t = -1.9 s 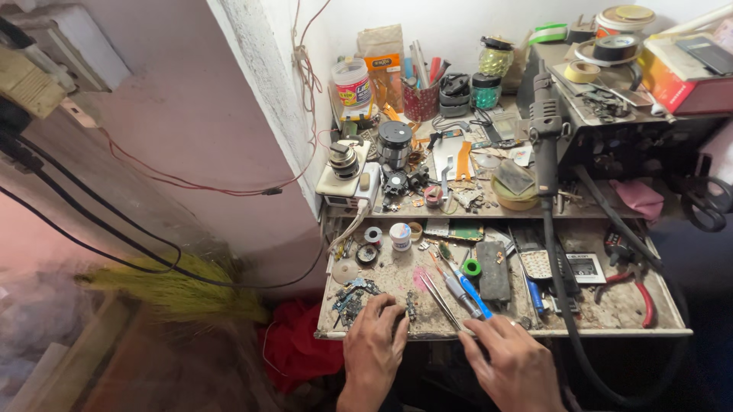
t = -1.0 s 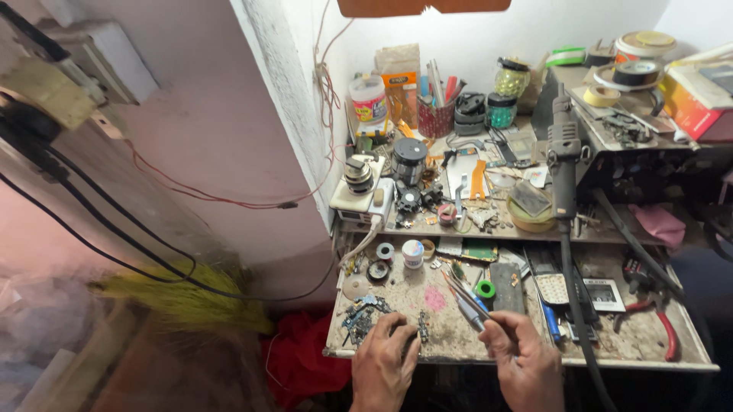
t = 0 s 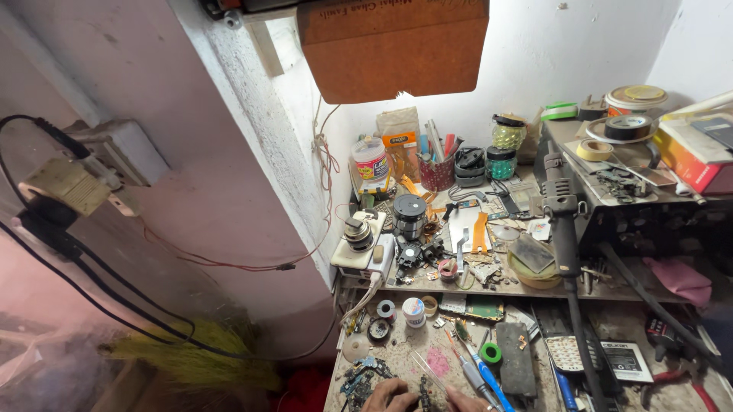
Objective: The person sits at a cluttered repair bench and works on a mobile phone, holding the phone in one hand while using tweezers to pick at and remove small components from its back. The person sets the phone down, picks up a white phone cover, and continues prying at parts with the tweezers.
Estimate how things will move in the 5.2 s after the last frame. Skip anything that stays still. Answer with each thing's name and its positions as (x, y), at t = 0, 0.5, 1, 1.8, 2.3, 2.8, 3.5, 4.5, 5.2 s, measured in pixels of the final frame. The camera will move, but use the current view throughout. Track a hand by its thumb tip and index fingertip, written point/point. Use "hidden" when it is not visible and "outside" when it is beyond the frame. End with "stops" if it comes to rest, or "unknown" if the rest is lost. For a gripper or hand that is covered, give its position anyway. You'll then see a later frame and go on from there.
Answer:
metal tweezers: (431, 374) (431, 371) (430, 374) (435, 409) outside outside outside outside outside
round metal motor: (357, 232) (357, 232) (357, 232) (357, 232) (357, 232) (357, 232) (357, 232) (361, 228) (448, 213)
left hand: (420, 400)/(420, 385) (419, 372)/(417, 376) (418, 393)/(418, 382) outside outside outside outside/(377, 395) (368, 254)/(350, 230) (455, 238)/(444, 212)
right hand: (433, 387)/(433, 368) (435, 384)/(437, 366) (440, 388)/(446, 377) outside outside outside outside outside outside

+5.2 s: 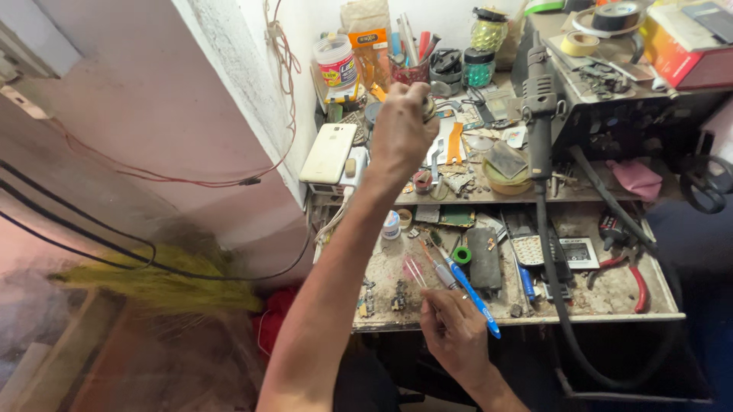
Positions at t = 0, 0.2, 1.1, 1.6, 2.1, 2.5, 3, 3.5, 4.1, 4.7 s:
metal tweezers: (420, 283) (424, 284) (424, 283) (423, 292) (424, 292) (424, 290) (421, 305) hidden hidden (417, 303)
round metal motor: (425, 108) (446, 112) (444, 133) stops
dark gray smartphone body: (328, 154) (328, 154) (328, 154) (332, 140) (322, 153) (345, 112) (401, 266) (416, 313) (381, 325) (374, 331)
white phone back cover: (328, 153) (328, 153) (328, 153) (332, 139) (322, 153) (345, 111) (401, 264) (416, 312) (381, 323) (374, 330)
left hand: (434, 121)/(423, 94) (452, 122)/(447, 94) (394, 130)/(376, 118) (354, 149)/(328, 146) (340, 140)/(341, 141) (343, 130)/(337, 117) (394, 281)/(398, 241) (417, 330)/(436, 305) (327, 294)/(380, 261) (317, 306)/(377, 275)
right hand: (426, 302)/(425, 290) (429, 299)/(428, 289) (430, 299)/(430, 285) (425, 310)/(425, 296) (426, 310)/(425, 296) (426, 309)/(426, 296) (416, 324)/(420, 304) (476, 309)/(464, 280) (413, 357)/(419, 308) (385, 378)/(417, 323)

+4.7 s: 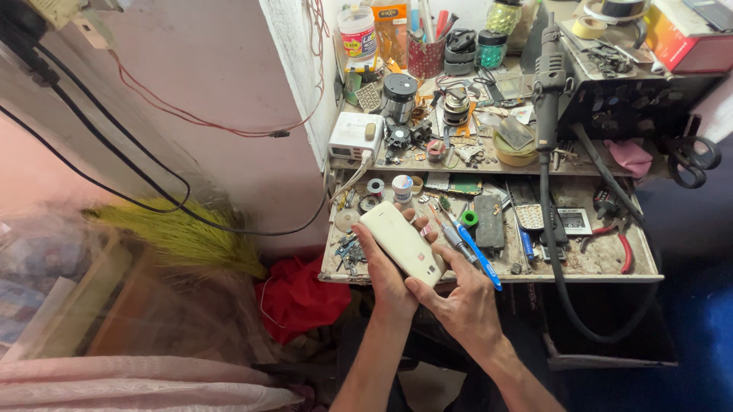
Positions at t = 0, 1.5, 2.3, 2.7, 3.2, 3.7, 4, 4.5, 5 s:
dark gray smartphone body: (402, 244) outside outside outside outside (412, 409) (400, 396) (382, 355) (422, 353)
white phone back cover: (402, 243) outside outside outside outside (487, 291) (416, 240) stops
left hand: (350, 230)/(400, 209) (437, 382)/(473, 383) (430, 395)/outside (427, 396)/(481, 411) (404, 366)/(461, 375) (373, 350)/(434, 352) (360, 343)/(418, 341) (329, 333)/(372, 298) (338, 368)/(391, 342)
right hand: (409, 284)/(434, 247) outside/(465, 386) outside/(473, 393) outside/(481, 404) outside (488, 315)/(491, 312) (423, 269)/(403, 265) (451, 303)/(441, 292) (469, 337)/(456, 320)

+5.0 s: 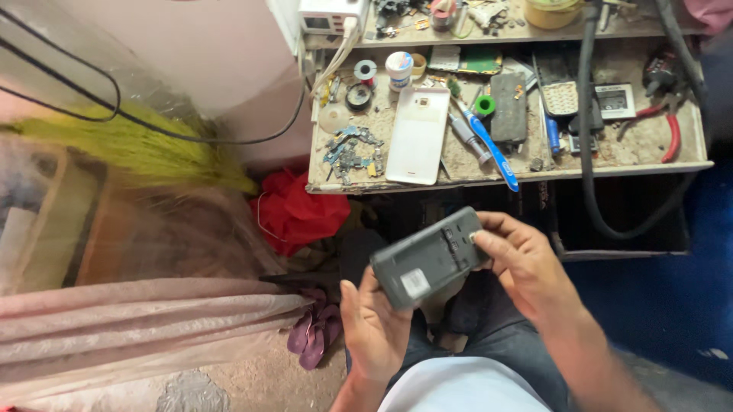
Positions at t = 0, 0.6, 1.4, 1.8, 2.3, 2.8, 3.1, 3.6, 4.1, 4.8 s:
dark gray smartphone body: (428, 259) (441, 284) (426, 289) (405, 270) (391, 261) (389, 262) (389, 267) (388, 271) (392, 223) (376, 151)
small silver screwdriver: (465, 132) (465, 132) (465, 132) (465, 132) (468, 134) (487, 162) (457, 207) (447, 216) (456, 175) (444, 115)
left hand: (338, 277)/(395, 249) (420, 271)/(477, 275) (394, 266)/(447, 252) (374, 246)/(419, 219) (358, 232)/(404, 210) (359, 239)/(393, 204) (358, 243)/(392, 204) (363, 249)/(393, 207) (380, 200)/(402, 170) (369, 115)/(405, 133)
right hand: (480, 239)/(466, 223) (467, 236)/(454, 222) (516, 234)/(500, 217) (532, 162)/(534, 150) (473, 149)/(493, 142) (509, 174)/(501, 152) (463, 218)/(463, 199) (453, 227)/(452, 206) (452, 178)/(460, 171) (432, 116)/(442, 101)

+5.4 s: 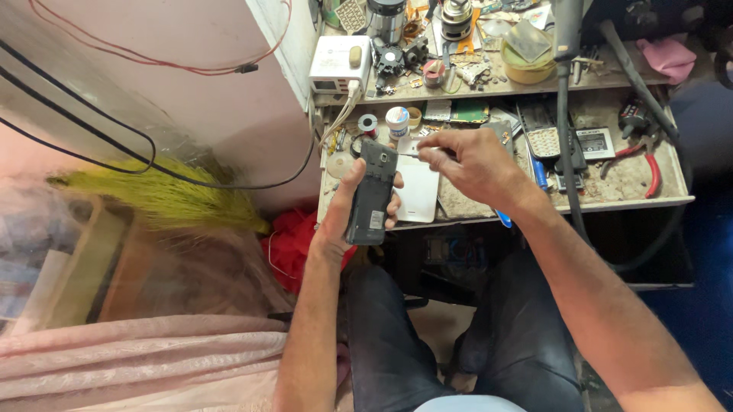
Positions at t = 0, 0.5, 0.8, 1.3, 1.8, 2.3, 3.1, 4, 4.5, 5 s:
dark gray smartphone body: (371, 192) (369, 195) (369, 194) (368, 196) (377, 211) (378, 213) (376, 220) (360, 236) (360, 236) (360, 219)
small silver screwdriver: (433, 156) (433, 158) (431, 157) (432, 155) (416, 194) (419, 202) (419, 201) (481, 252) (445, 207) (430, 182)
left hand: (355, 161)/(390, 153) (350, 163)/(389, 151) (351, 163)/(389, 151) (347, 160)/(389, 153) (348, 176)/(393, 170) (349, 178)/(390, 174) (345, 181)/(387, 183) (328, 204)/(372, 179) (334, 204)/(378, 182) (339, 187)/(380, 172)
right hand: (423, 157)/(419, 145) (420, 157)/(421, 144) (418, 160)/(420, 140) (422, 151)/(424, 140) (402, 205)/(393, 180) (411, 200)/(405, 182) (412, 205)/(405, 190) (462, 259)/(465, 243) (436, 217)/(438, 200) (416, 184)/(417, 170)

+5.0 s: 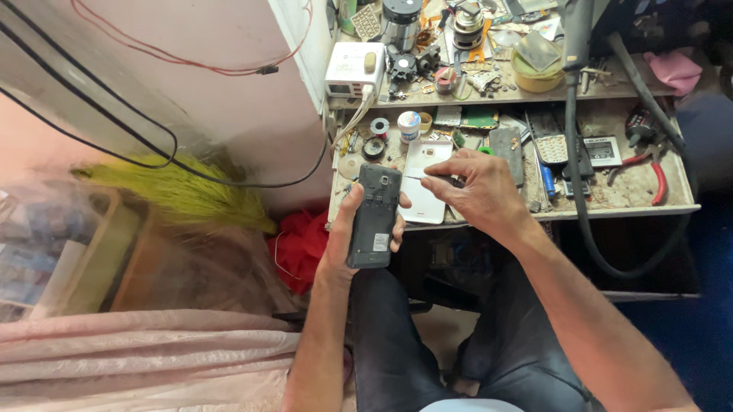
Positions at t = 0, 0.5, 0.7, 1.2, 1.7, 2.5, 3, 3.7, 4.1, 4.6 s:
dark gray smartphone body: (373, 216) (379, 205) stops
small silver screwdriver: (441, 182) (445, 172) (443, 170) stops
left hand: (354, 184)/(393, 171) (362, 173)/(400, 163) (362, 169)/(400, 160) (363, 169)/(402, 162) (366, 170)/(402, 162) stops
right hand: (428, 183)/(428, 170) (431, 173)/(432, 162) (429, 172)/(430, 160) (431, 171)/(434, 160) (430, 173)/(433, 159) (430, 164)/(430, 151) (430, 166)/(433, 152) (430, 167)/(432, 155) (430, 164)/(433, 158) (432, 161)/(434, 159)

